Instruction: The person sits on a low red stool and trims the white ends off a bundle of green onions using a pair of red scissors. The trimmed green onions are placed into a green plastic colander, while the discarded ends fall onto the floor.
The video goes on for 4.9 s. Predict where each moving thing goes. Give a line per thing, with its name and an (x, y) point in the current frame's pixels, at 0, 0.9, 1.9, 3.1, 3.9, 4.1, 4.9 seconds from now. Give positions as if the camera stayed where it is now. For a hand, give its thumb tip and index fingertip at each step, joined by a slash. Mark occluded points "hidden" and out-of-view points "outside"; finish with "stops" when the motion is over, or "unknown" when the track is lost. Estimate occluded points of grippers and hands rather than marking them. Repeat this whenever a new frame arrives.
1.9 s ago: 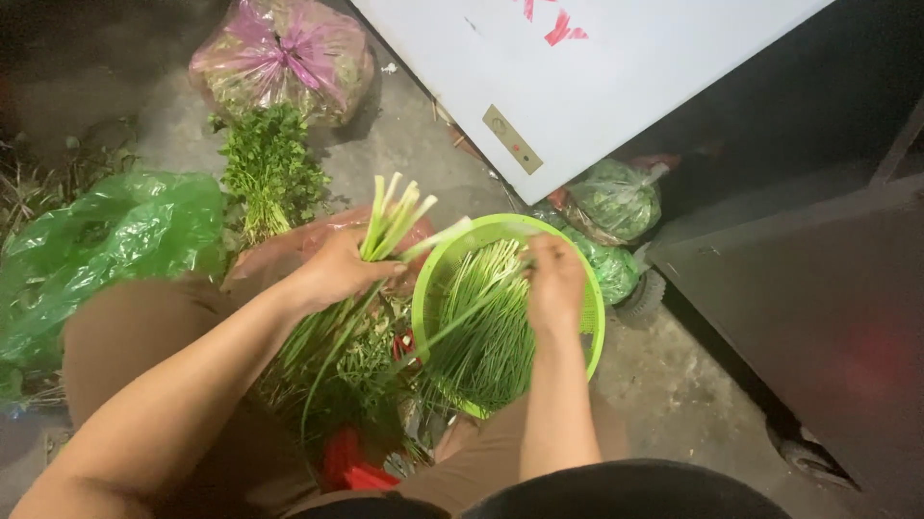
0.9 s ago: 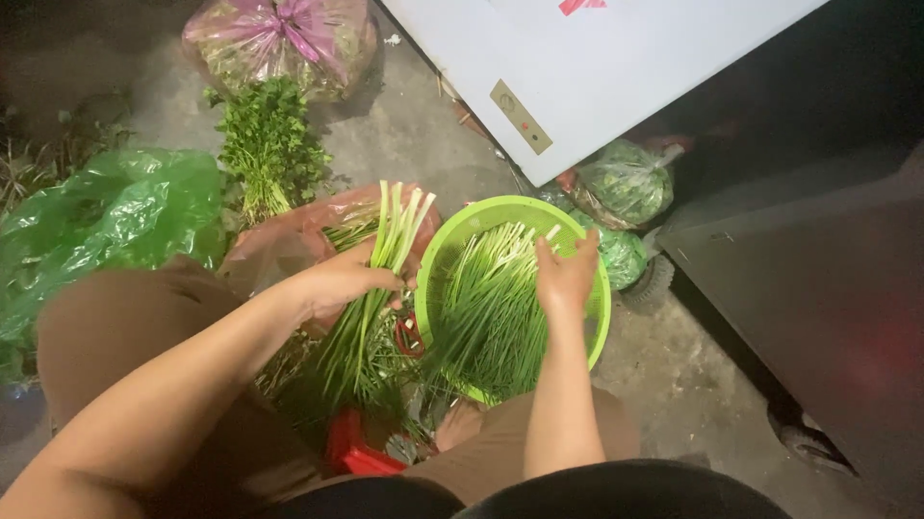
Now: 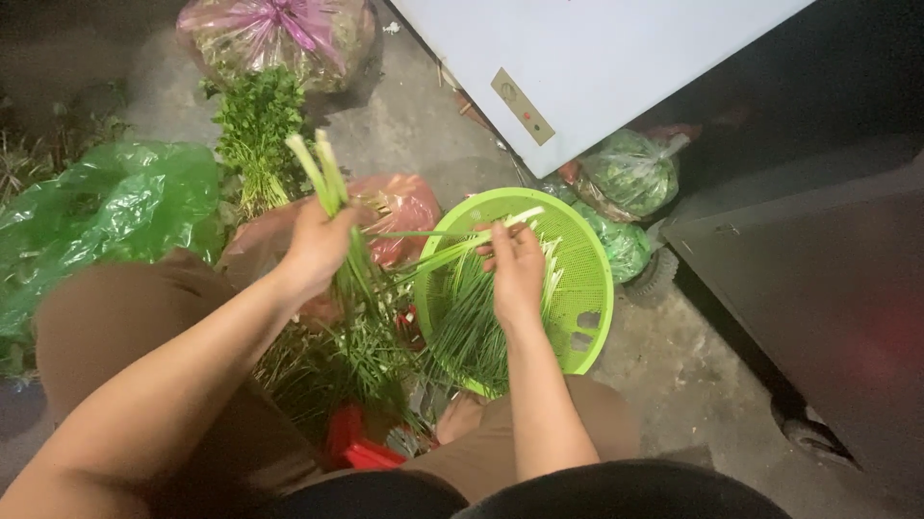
bunch of green onions: (344, 238) (378, 253) (367, 253) (395, 288) (362, 237) (398, 269) (365, 258)
left hand: (365, 207)/(366, 200) (412, 266)/(406, 268) (396, 263)/(384, 270) (423, 288)/(441, 287) (387, 239)/(392, 228) (428, 280)/(429, 268) (401, 270)/(399, 263)
right hand: (499, 225)/(490, 230) (528, 228)/(524, 227) (481, 256)/(483, 257) (426, 255)/(423, 252) (479, 242)/(470, 248) (453, 250)/(445, 257) (427, 279)/(431, 271)

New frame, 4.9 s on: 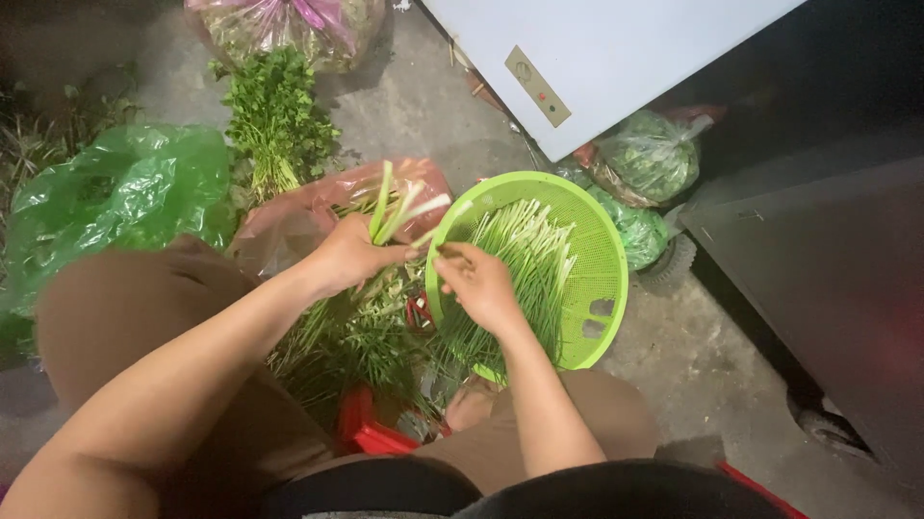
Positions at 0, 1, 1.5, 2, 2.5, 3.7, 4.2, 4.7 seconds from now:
bunch of green onions: (375, 242) (401, 270) (384, 245) (403, 260) (402, 260) (366, 240) (384, 254) (374, 243)
single green onion: hidden (434, 239) (457, 248) hidden hidden hidden hidden hidden
single green onion: hidden hidden hidden (448, 246) (453, 240) (418, 232) (439, 246) (429, 234)
left hand: (411, 255)/(410, 248) (429, 275)/(442, 274) (419, 244)/(423, 243) (442, 273)/(439, 264) (446, 269)/(439, 256) (401, 256)/(397, 249) (421, 265)/(419, 259) (405, 253)/(406, 248)
right hand: (438, 264)/(442, 256) (450, 242)/(452, 230) (481, 229)/(466, 236) (454, 244)/(448, 242) (445, 243)/(449, 250) (576, 222)/(566, 229) (499, 231)/(492, 240) (495, 250)/(492, 260)

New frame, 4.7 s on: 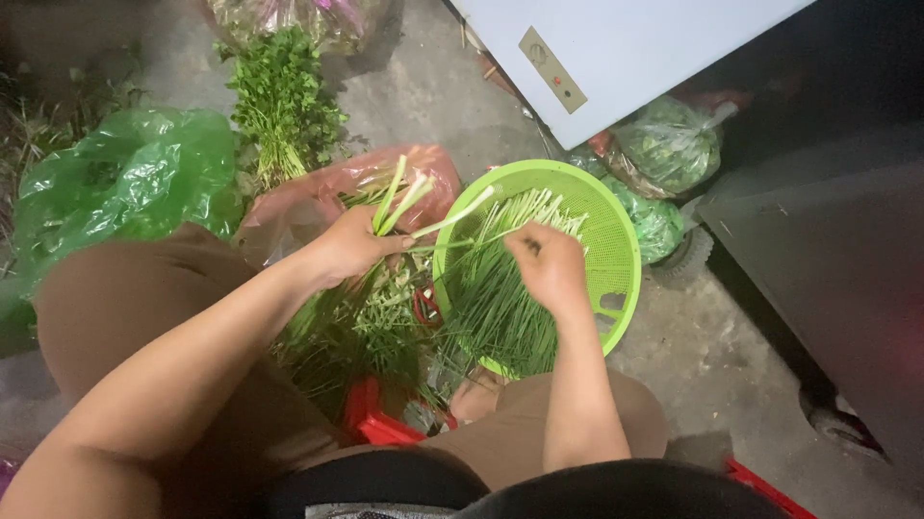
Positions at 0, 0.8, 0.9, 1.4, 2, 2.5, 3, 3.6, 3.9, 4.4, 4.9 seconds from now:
bunch of green onions: (380, 234) (426, 245) (424, 244) (423, 269) (404, 246) (370, 234) (391, 243) (385, 242) stops
single green onion: (436, 225) (561, 230) (561, 236) hidden hidden hidden hidden hidden hidden hidden hidden
left hand: (411, 245)/(413, 239) (454, 246)/(459, 236) (453, 248)/(455, 235) (463, 273)/(469, 262) (428, 251)/(433, 253) (395, 229)/(397, 230) (405, 258)/(406, 254) (403, 257)/(415, 251) (400, 252)/(408, 246) (404, 258)/(407, 254) (411, 237)/(422, 243)
right hand: (504, 242)/(500, 252) (551, 238)/(568, 244) (562, 239)/(590, 241) (465, 243)/(459, 248) (454, 249)/(458, 255) (509, 239)/(507, 243) (471, 251)/(467, 248) (469, 276)/(462, 281) (474, 249)/(464, 267) (464, 270)/(456, 284) (413, 347)/(421, 301)

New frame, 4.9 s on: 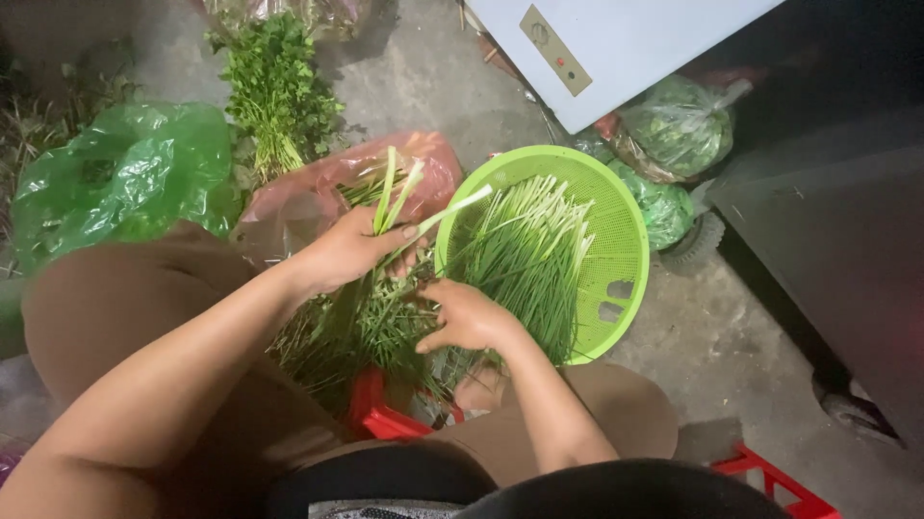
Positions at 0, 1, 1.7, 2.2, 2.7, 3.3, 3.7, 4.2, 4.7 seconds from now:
bunch of green onions: (380, 234) (410, 265) (388, 235) (397, 237) (381, 232) (398, 245) (393, 239) (387, 234) (392, 245)
single green onion: hidden hidden hidden hidden hidden (456, 242) (446, 229) (433, 221) (501, 236)
left hand: (411, 230)/(423, 236) (445, 273)/(452, 277) (425, 243)/(430, 244) (426, 240)/(434, 240) (401, 240)/(409, 235) (413, 263)/(425, 251) (410, 253)/(420, 243) (403, 242)/(410, 231) (425, 250)/(434, 248)
right hand: (415, 341)/(423, 294) (440, 243)/(437, 241) (505, 219)/(500, 225) (489, 225)/(484, 231) (434, 292)/(437, 285) (497, 219)/(482, 221) (466, 224)/(473, 208) (554, 210)/(545, 216) (510, 221)/(498, 227)

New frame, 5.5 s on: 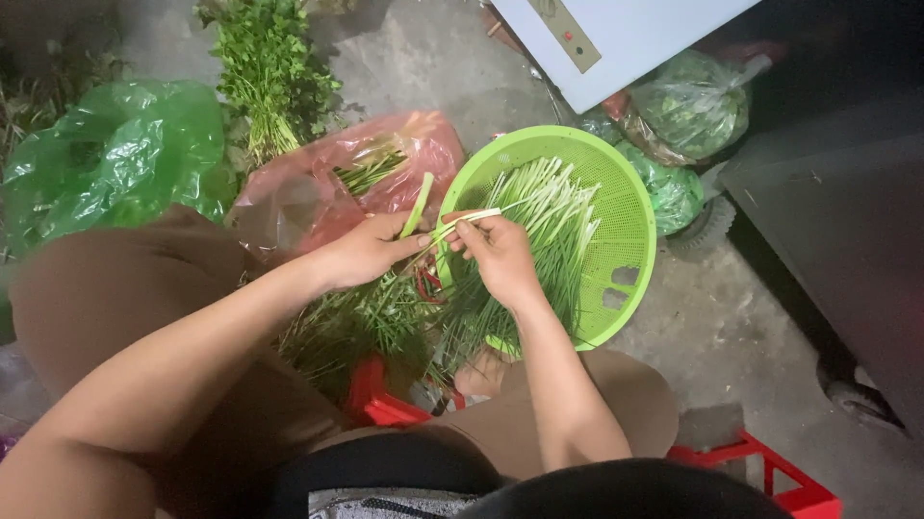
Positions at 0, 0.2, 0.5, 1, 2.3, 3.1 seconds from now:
bunch of green onions: (406, 235) (402, 230) (404, 234) (405, 234) (426, 232) (409, 219)
single green onion: (450, 226) (446, 227) (469, 224) hidden hidden hidden
left hand: (428, 233)/(437, 236) (422, 233)/(430, 227) (424, 237)/(432, 239) (428, 250)/(426, 240) (428, 233)/(423, 253) (418, 225)/(420, 244)
right hand: (463, 224)/(450, 218) (454, 227)/(448, 221) (490, 210)/(480, 211) (469, 213)/(483, 200) (448, 228)/(443, 229) (485, 204)/(479, 202)

